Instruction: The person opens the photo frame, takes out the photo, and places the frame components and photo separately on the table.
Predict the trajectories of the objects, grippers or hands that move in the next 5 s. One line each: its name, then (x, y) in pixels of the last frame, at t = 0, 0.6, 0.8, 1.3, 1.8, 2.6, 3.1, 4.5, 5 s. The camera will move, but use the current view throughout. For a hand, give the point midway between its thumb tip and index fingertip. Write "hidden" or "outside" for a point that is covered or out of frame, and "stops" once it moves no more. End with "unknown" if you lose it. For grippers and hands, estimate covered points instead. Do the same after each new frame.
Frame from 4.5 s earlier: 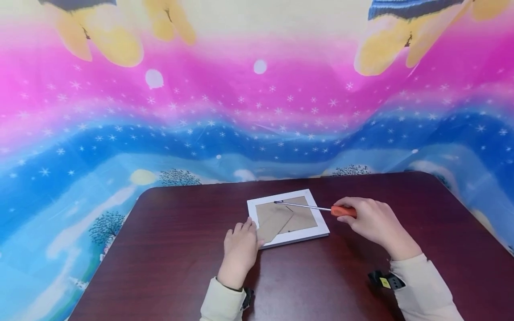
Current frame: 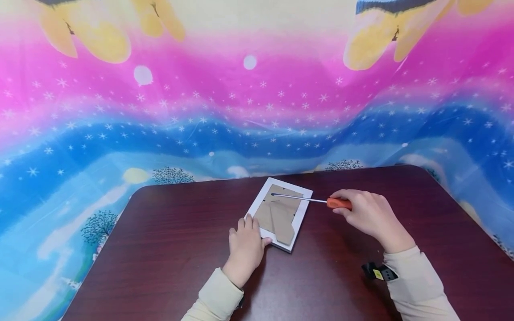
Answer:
left hand: (265, 230) (276, 237) (274, 237) (269, 222) (268, 225) (276, 230) stops
right hand: (336, 206) (336, 205) (338, 205) (339, 205) (338, 205) (338, 205) (336, 206) (329, 212) (328, 199)

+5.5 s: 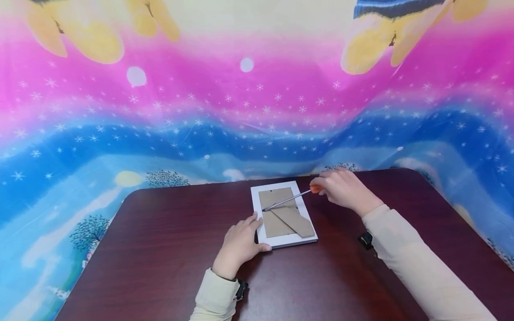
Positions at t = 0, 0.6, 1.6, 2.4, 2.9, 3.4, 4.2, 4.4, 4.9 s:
orange-handled screwdriver: (307, 192) (290, 183) (304, 188) (290, 184) (270, 191) (250, 178) (295, 184) (303, 191) (311, 198)
right hand: (320, 188) (302, 177) (317, 185) (304, 178) (282, 179) (257, 190) (309, 180) (317, 187) (325, 196)

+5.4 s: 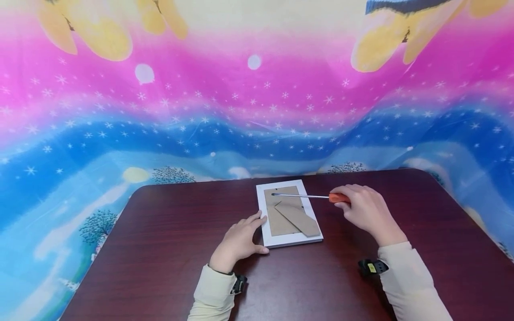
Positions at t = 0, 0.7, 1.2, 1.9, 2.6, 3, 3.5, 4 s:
orange-handled screwdriver: (324, 197) (355, 187) (350, 188) (347, 190) stops
left hand: (270, 235) (270, 235) (272, 237) (278, 244) (273, 236) (269, 223) (261, 212) (261, 211)
right hand: (338, 199) (369, 191) (364, 192) (361, 194) stops

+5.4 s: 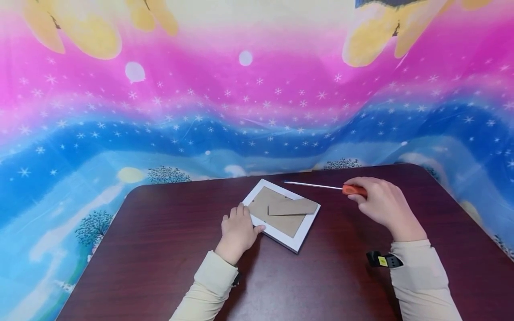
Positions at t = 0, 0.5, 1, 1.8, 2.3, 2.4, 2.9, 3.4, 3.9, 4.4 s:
orange-handled screwdriver: (340, 188) (338, 189) (339, 189) (338, 189) (339, 188) (339, 189) (339, 189) (331, 192) (321, 197) (313, 205)
left hand: (257, 217) (256, 215) (256, 219) (262, 231) (263, 229) (263, 229) (265, 232) (260, 226) (259, 224) unknown
right hand: (352, 191) (351, 191) (351, 191) (350, 191) (352, 191) (351, 191) (350, 191) (344, 194) (334, 198) (327, 205)

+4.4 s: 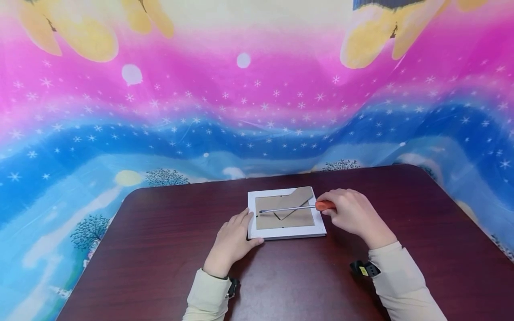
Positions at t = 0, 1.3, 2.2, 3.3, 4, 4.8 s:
orange-handled screwdriver: (312, 207) (309, 210) (305, 206) (303, 203) (294, 197) (268, 193)
right hand: (326, 206) (323, 210) (322, 203) (317, 200) (311, 193) (283, 190)

